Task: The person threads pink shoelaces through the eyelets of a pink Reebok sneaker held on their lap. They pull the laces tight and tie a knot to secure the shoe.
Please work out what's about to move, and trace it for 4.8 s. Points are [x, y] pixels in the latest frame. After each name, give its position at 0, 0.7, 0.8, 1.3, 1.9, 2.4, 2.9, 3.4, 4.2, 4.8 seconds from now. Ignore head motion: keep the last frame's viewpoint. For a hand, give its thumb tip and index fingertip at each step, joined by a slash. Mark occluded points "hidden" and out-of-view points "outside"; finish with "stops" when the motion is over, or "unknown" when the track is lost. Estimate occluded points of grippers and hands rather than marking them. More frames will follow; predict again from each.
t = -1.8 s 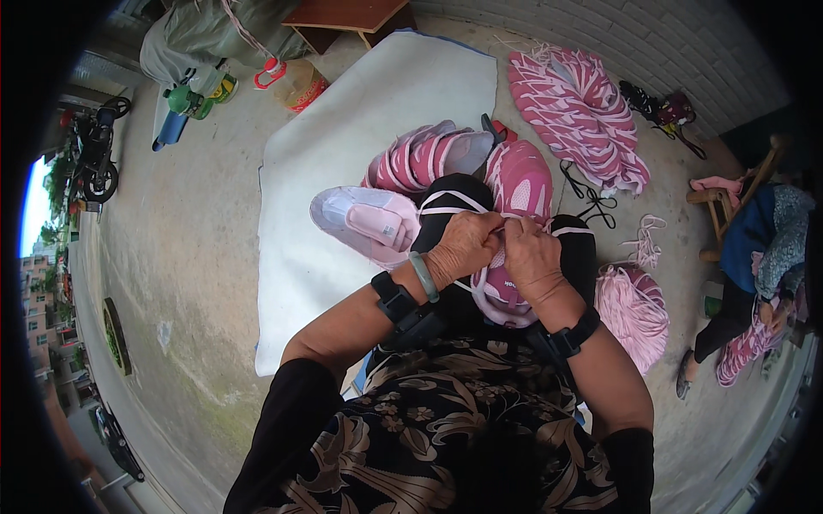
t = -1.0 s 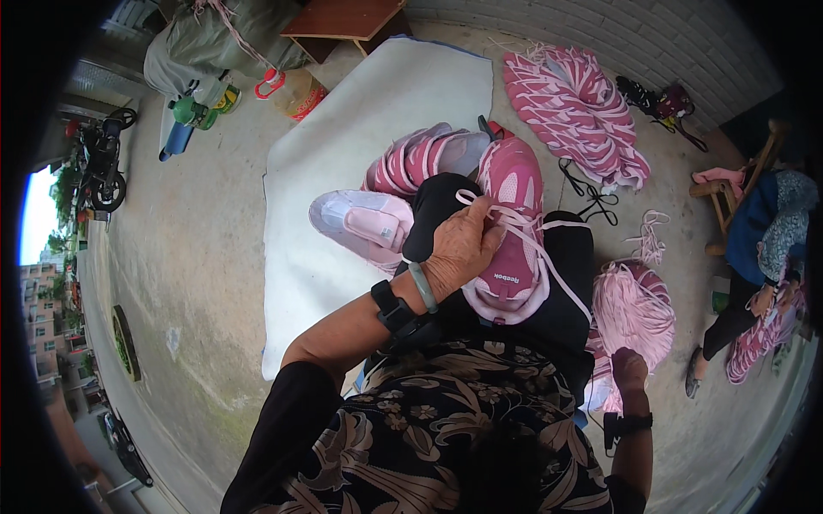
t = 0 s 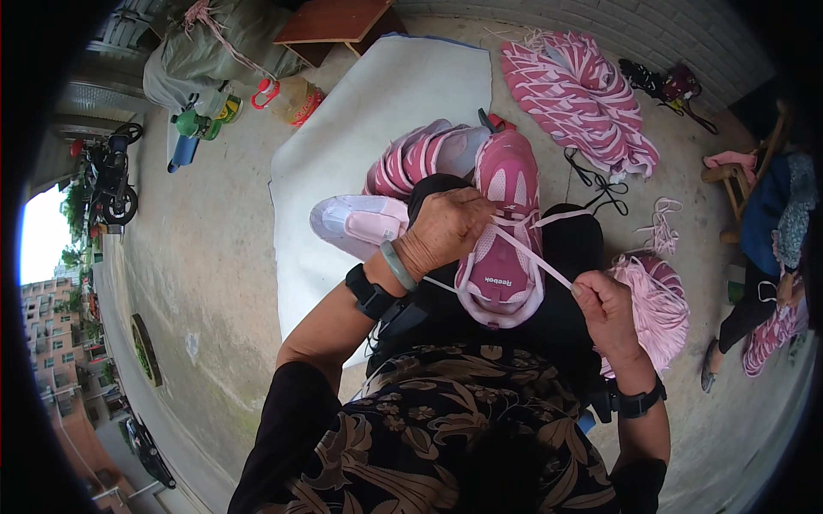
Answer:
pink shoelace: [509, 224] [500, 221] [502, 221] [535, 225] [539, 242] [513, 226] stops
left hand: [488, 213]/[494, 204] [461, 212]/[466, 206] [467, 223]/[471, 212] [523, 229]/[526, 220] [523, 236]/[524, 220] [254, 281]/[252, 277] [447, 232]/[447, 218] [426, 258]/[432, 253] [362, 240]/[377, 230] [191, 239]/[187, 241]
right hand: [574, 285]/[578, 287] [600, 318]/[602, 323] [626, 336]/[626, 342] [525, 261]/[546, 214] [540, 255]/[538, 226] [543, 232]/[555, 207] [562, 220]/[564, 215] [548, 233]/[548, 227] [587, 276]/[595, 266] [779, 341]/[785, 328]

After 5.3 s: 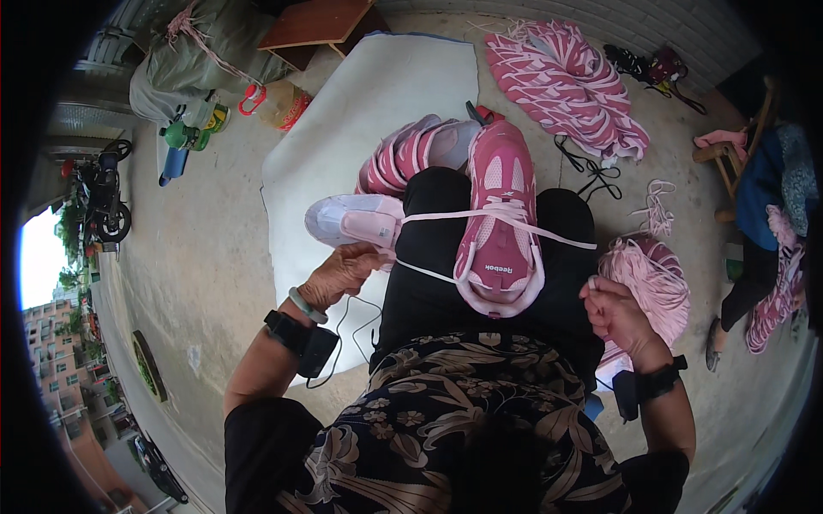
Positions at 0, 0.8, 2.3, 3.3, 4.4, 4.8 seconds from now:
left hand: [377, 252]/[371, 266] [450, 217]/[452, 230] [454, 214]/[458, 217] [492, 218]/[471, 217] [480, 227]/[483, 209] [490, 238]/[473, 233]
right hand: [599, 288]/[594, 294] [553, 206]/[546, 208] [527, 219]/[533, 218] [542, 222]/[552, 217] [497, 231]/[497, 226] [631, 330]/[631, 335]

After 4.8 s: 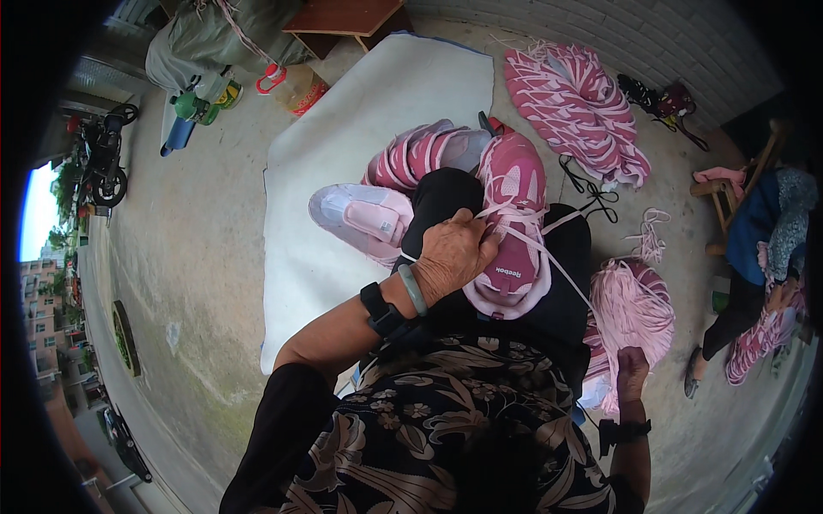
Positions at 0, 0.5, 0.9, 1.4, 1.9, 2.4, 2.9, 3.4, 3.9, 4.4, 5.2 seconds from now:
pink shoelace: [513, 217] [512, 217] [512, 218] [512, 219] [512, 214] [510, 212] [505, 212] [506, 216] [524, 224] [531, 227] [539, 224]
left hand: [496, 241]/[479, 234] [486, 188]/[489, 161] [464, 243]/[475, 221] [484, 231]/[481, 229] [470, 192]/[460, 210] [458, 165]/[455, 189] [434, 146]/[444, 165] [478, 212]/[473, 209] [510, 221]/[508, 215] [519, 237]/[521, 228] [499, 242]/[501, 227]
right hand: [618, 346]/[618, 350] [559, 231]/[553, 209] [554, 234]/[552, 221] [549, 226]/[540, 216] [545, 240]/[542, 228] [525, 238]/[531, 234] [517, 241]/[524, 237] [638, 290]/[640, 289] [589, 304]/[598, 275] [535, 246]/[534, 225] [527, 259]/[547, 235]

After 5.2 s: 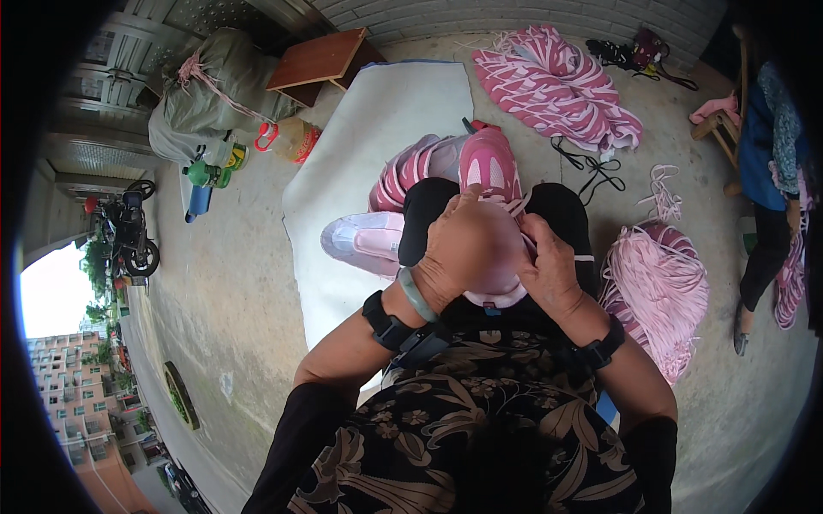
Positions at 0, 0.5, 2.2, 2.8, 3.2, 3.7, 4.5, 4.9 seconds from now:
pink shoelace: [517, 208] [495, 219] [495, 212] stops
left hand: [481, 235]/[480, 220] [311, 291]/[309, 288] [395, 266]/[383, 274] [319, 289]/[315, 306] [329, 227]/[319, 238] [253, 267]/[248, 265] [453, 240]/[448, 252] [447, 200]/[458, 211]
right hand: [514, 245]/[528, 217] [564, 245]/[569, 256] [530, 199]/[526, 204] [538, 251]/[543, 237] [604, 245]/[605, 238] [746, 258]/[747, 249] [534, 225]/[528, 221] [530, 220]/[528, 216]

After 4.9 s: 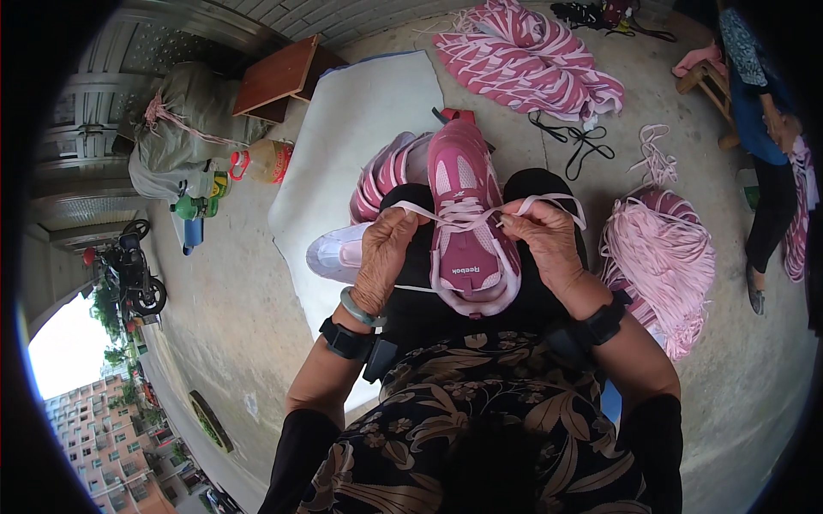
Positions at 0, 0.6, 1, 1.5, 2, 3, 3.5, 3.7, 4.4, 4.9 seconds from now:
pink Reebok sneaker: [468, 218] [469, 217] [472, 219] [472, 218] [474, 219] [464, 221] [451, 228] [453, 227] [463, 222] [465, 220]
left hand: [412, 212]/[427, 220] [414, 229]/[419, 234] [430, 219]/[427, 217] [442, 223]/[433, 213] [449, 220]/[439, 209] [439, 242]/[442, 228] [498, 262]/[499, 238] [510, 266]/[509, 258] [453, 246]/[451, 244] [454, 248]/[456, 241]
right hand: [506, 218]/[504, 213] [498, 221]/[505, 222] [504, 221]/[513, 220] [526, 231]/[525, 222] [526, 228]/[518, 213] [459, 237]/[458, 230] [525, 272]/[528, 269] [524, 270]/[527, 265] [497, 248]/[495, 236] [491, 246]/[491, 235]

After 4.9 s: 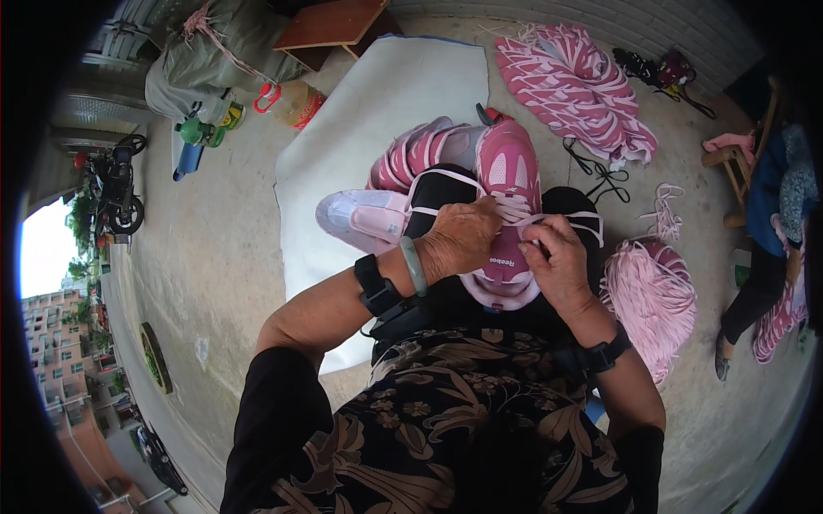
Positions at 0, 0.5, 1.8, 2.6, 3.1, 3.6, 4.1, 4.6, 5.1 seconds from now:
pink shoelace: [512, 209] [513, 207] [503, 209] [508, 212] [521, 216] [531, 223] [529, 228] [504, 216] [508, 217]
left hand: [486, 239]/[489, 233] [486, 240]/[493, 232] [399, 180]/[403, 169] [470, 213]/[470, 206] [500, 227]/[506, 216] [518, 232]/[521, 222] [508, 242]/[511, 225] [294, 272]/[292, 270] [474, 233]/[471, 225]
right hand: [526, 247]/[530, 236] [527, 243]/[529, 232] [529, 241]/[531, 229] [721, 333]/[721, 332] [549, 262]/[569, 222] [542, 243]/[536, 216] [537, 253]/[554, 219] [533, 226]/[542, 200] [541, 239]/[544, 231]

